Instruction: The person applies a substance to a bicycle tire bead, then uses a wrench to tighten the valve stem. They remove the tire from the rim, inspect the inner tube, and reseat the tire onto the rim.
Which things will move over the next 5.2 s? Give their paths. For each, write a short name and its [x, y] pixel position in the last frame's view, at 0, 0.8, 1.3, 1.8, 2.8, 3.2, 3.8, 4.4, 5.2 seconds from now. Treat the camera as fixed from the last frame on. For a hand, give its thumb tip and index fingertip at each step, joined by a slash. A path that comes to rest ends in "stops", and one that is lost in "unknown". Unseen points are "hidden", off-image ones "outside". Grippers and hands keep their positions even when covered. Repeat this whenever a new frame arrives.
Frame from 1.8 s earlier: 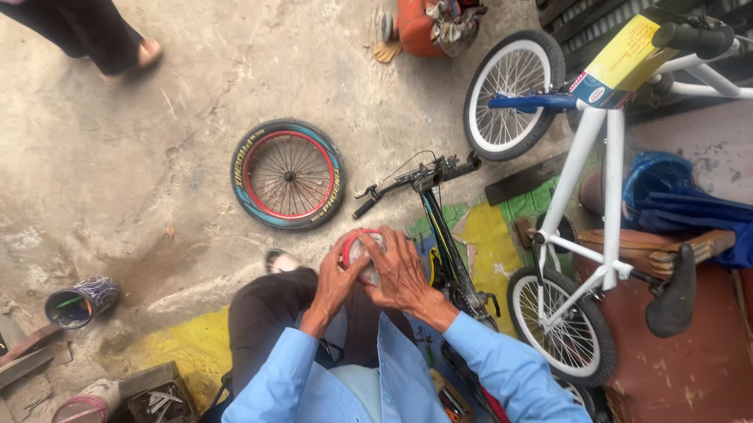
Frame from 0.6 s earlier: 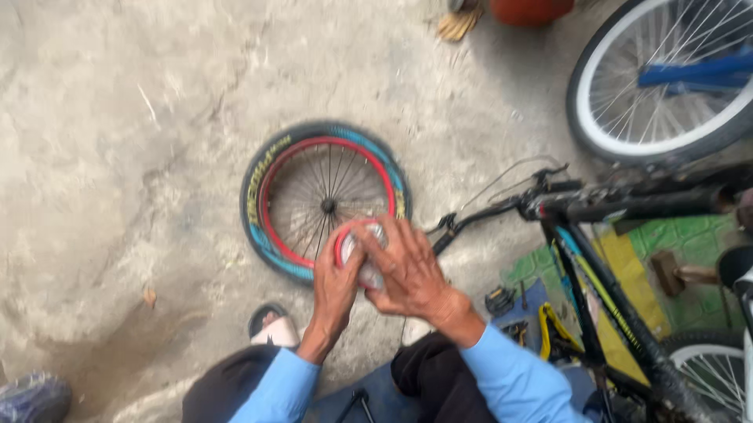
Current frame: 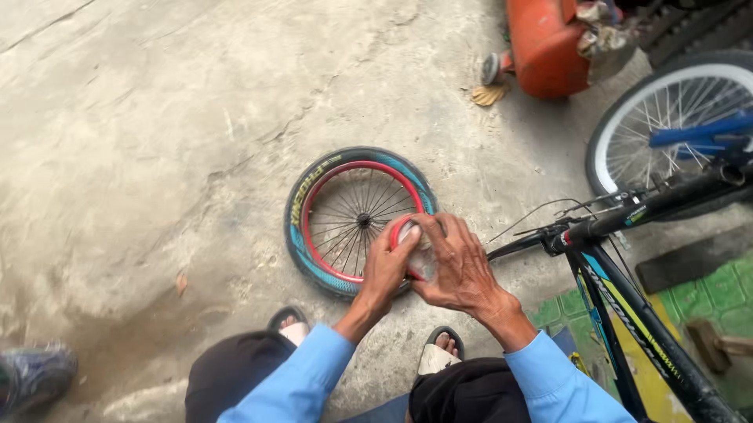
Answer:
clear plastic tub of small metal parts: [411, 251] [416, 275] [402, 273] [401, 272] [394, 266] [391, 269] [390, 269] [390, 263] [395, 259]
red-rimmed clear lid: [412, 244] [419, 268] [404, 267] [404, 265] [399, 263] [396, 265] [396, 265] [395, 262] [430, 231]
left hand: [413, 227]/[415, 215] [417, 249]/[426, 236] [399, 251]/[405, 236] [396, 239]/[404, 227] [363, 230]/[406, 227] [365, 231]/[408, 227] [364, 234]/[407, 229] [361, 232]/[405, 226] [350, 223]/[398, 223]
right hand: [412, 276]/[411, 212] [423, 313]/[424, 246] [410, 312]/[408, 250] [411, 302]/[403, 235] [399, 301]/[397, 230] [398, 302]/[396, 230] [391, 301]/[391, 230] [378, 303]/[388, 227] [416, 255]/[428, 192]

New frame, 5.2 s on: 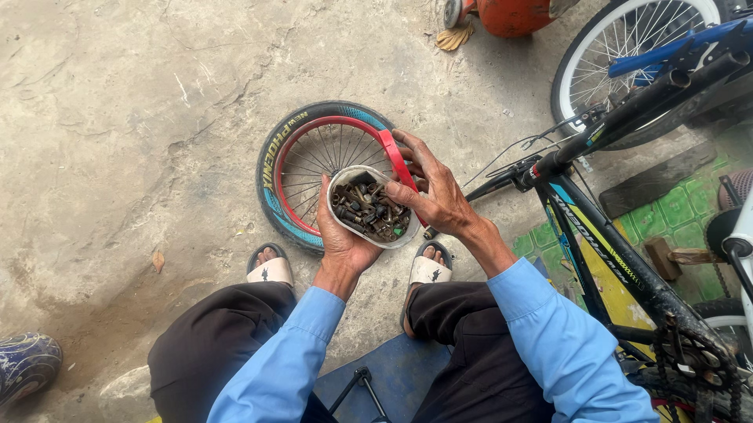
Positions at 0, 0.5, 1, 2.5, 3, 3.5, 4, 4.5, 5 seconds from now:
clear plastic tub of small metal parts: [371, 207] [353, 205] [354, 204] [352, 197] [352, 195] [350, 197] [351, 193] [364, 192] [397, 181]
red-rimmed clear lid: [400, 168] [380, 189] [375, 200] [377, 187] [378, 184] [374, 187] [374, 184] [372, 180] [404, 175]
left hand: [320, 176]/[369, 169] [319, 178]/[374, 164] [322, 183]/[374, 169] [364, 202]/[366, 182] [366, 200]/[367, 184] [365, 203]/[365, 184] [359, 198]/[368, 183] [335, 178]/[365, 165] [374, 173]/[403, 169]
right hand: [388, 190]/[394, 132] [368, 232]/[375, 148] [369, 246]/[369, 158] [355, 231]/[386, 149] [357, 228]/[386, 150] [356, 231]/[384, 153] [354, 226]/[384, 150] [359, 229]/[381, 143] [400, 209]/[410, 137]

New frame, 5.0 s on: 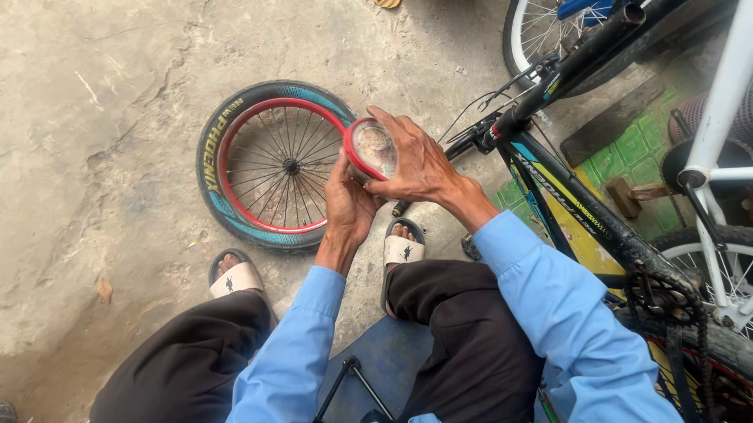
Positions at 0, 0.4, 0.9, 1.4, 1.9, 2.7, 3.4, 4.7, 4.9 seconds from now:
clear plastic tub of small metal parts: [366, 160] [392, 167] [422, 211] [422, 220] [439, 216] stops
red-rimmed clear lid: [372, 149] [400, 160] [423, 206] [427, 215] [457, 193] [447, 188] [453, 183] stops
red-rimmed bicycle wheel with tire: [291, 166] [291, 166] [291, 166] [276, 136] [282, 131] [276, 136] [282, 143] stops
left hand: [339, 152]/[369, 142] [363, 171]/[373, 170] [337, 186]/[346, 189] [329, 208]/[328, 209] [340, 220]/[316, 209] [306, 226]/[296, 217] [295, 222]/[288, 218] [294, 222]/[282, 211] [296, 221]/[284, 209]
right hand: [373, 189]/[372, 105] [401, 187]/[407, 127] [415, 226]/[435, 186] [415, 232]/[434, 193] [439, 200]/[471, 176] [448, 194]/[453, 185] [445, 228]/[446, 218] [450, 226]/[453, 221] [488, 237]/[488, 234]

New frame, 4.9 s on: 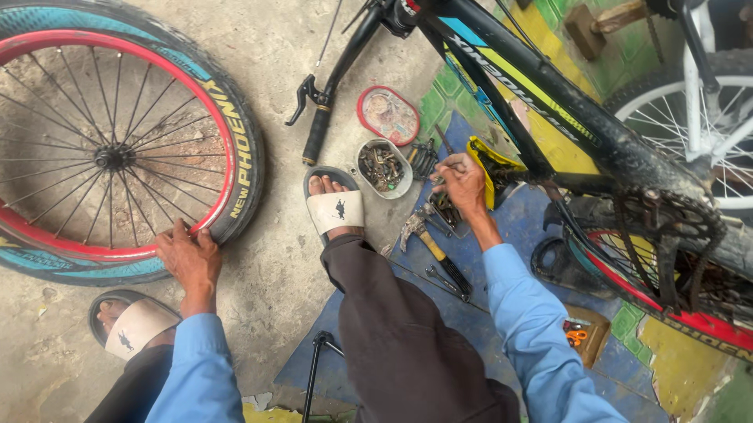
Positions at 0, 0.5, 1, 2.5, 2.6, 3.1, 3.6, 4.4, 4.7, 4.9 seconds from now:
red-rimmed bicycle wheel with tire: [113, 155] [107, 143] [108, 138] [114, 155] [116, 156] [120, 159] [118, 159] [122, 156] [128, 154] [134, 155]
left hand: [204, 230]/[181, 219] [211, 229]/[176, 212] [219, 232]/[182, 208] [220, 243]/[186, 224] [219, 243]/[185, 224] [219, 243]/[186, 224] [220, 242]/[188, 227] [215, 234]/[195, 221] [206, 237]/[190, 223] [205, 231]/[196, 220]
right hand: [442, 168]/[441, 163] [473, 214]/[470, 212] [449, 217]/[448, 209] [428, 185]/[431, 183] [429, 186]/[432, 186] [430, 185]/[433, 187] [429, 186]/[439, 185] [409, 177]/[413, 177] [373, 161]/[375, 152] [313, 163]/[307, 161]

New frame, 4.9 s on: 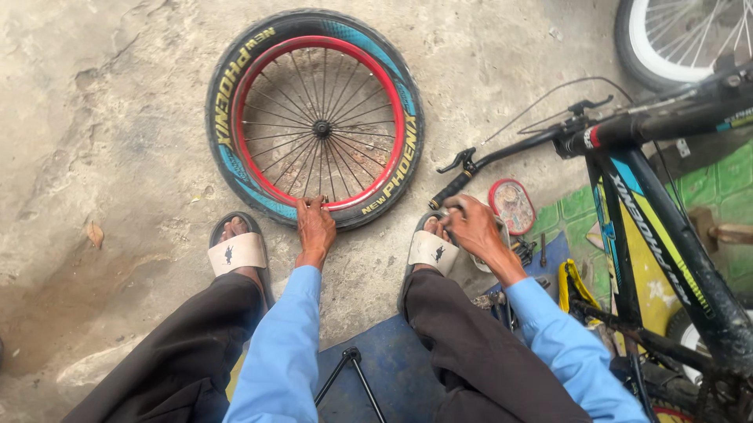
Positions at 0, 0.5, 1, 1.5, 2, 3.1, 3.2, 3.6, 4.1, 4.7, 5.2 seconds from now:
red-rimmed bicycle wheel with tire: [320, 127] [317, 131] [322, 132] [324, 137] stops
right hand: [455, 208]/[448, 204] [324, 182]/[327, 170] [319, 189]/[320, 182] [319, 190]/[321, 184] [327, 190]/[325, 183] [324, 192]/[329, 190] [321, 191]/[329, 191] [322, 189]/[331, 194] [322, 190]/[322, 192] [327, 194]/[328, 195] [321, 188]/[330, 194]

